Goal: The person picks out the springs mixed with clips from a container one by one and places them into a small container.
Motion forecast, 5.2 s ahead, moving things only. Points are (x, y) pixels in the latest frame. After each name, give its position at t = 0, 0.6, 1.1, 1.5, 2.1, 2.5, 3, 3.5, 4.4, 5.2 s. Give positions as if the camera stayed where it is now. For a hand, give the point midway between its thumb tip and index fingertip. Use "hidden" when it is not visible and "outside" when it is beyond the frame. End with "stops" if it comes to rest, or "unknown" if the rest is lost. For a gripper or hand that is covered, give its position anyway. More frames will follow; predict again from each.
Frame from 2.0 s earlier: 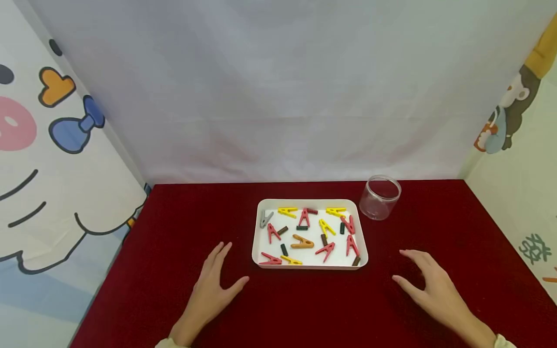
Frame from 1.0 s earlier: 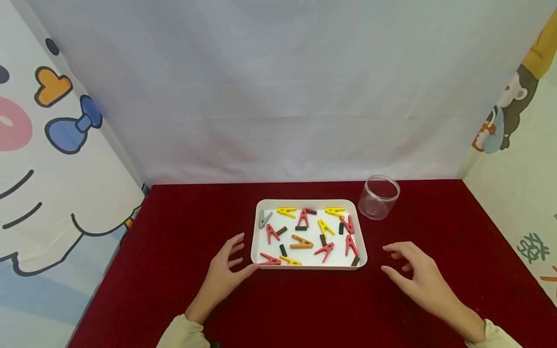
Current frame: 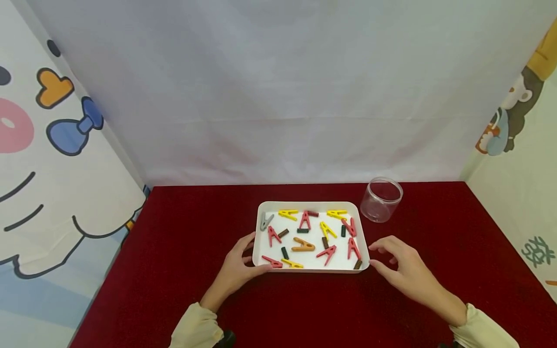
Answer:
right hand: (361, 251) (353, 251) (348, 253) (345, 257) (347, 258) (351, 256) (349, 257) (347, 257) (347, 255) (342, 258)

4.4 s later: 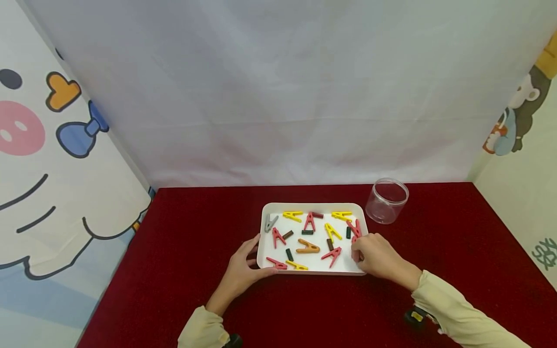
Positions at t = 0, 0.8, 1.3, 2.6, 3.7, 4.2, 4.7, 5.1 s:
brown spring: (360, 258) (353, 266) (345, 264) (344, 257) (358, 249) (363, 245) (367, 237) (375, 227)
right hand: (352, 257) (347, 259) (340, 257) (336, 255) (347, 247) (350, 244) (356, 237) (363, 226)

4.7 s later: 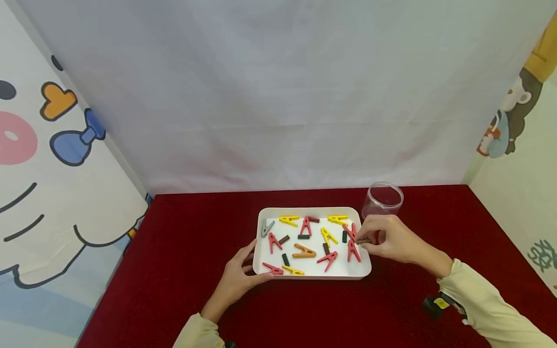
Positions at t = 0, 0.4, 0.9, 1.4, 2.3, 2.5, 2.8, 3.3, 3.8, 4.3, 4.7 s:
brown spring: (362, 241) (369, 230) (375, 215) (381, 202) (385, 199) (384, 198) (385, 199) hidden hidden hidden hidden
right hand: (352, 241) (358, 229) (363, 214) (370, 203) (373, 196) (372, 196) (372, 197) (376, 192) (371, 192) (367, 197) (362, 201)

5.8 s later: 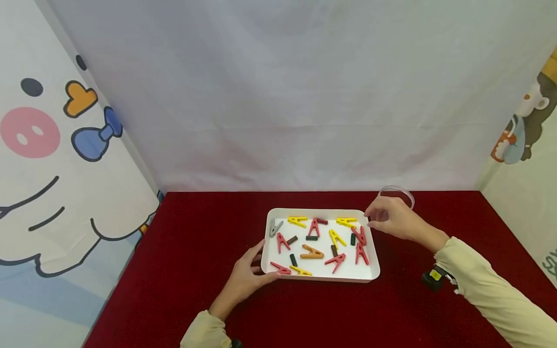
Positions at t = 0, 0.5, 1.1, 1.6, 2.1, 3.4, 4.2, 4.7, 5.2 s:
dark green spring: (352, 239) (352, 239) (352, 239) (352, 239) (353, 240) (351, 236) (354, 230) (362, 225) (366, 223)
right hand: (358, 218) (352, 221) (347, 225) (344, 229) (343, 233) (340, 234) (344, 229) (352, 223) (356, 222)

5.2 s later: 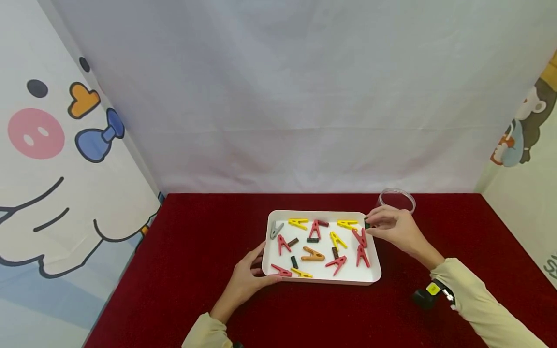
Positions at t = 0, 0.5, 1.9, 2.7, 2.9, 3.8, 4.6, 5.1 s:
dark green spring: (367, 224) (372, 221) (391, 207) (396, 201) (396, 200) (387, 225) stops
right hand: (357, 223) (363, 220) (381, 207) (385, 200) (385, 199) (385, 199) (381, 198) (374, 202)

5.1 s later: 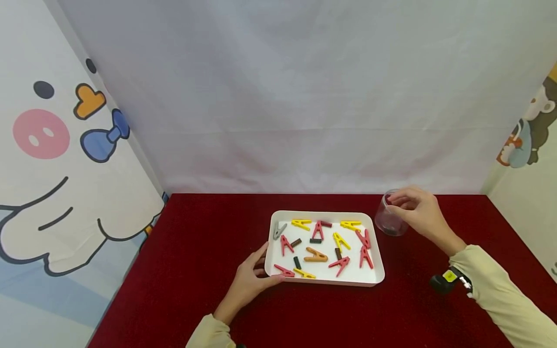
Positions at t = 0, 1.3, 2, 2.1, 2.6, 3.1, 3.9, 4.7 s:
right hand: (378, 203) (357, 223) (347, 233) (346, 234) (342, 238) (338, 240) (331, 247) (330, 250)

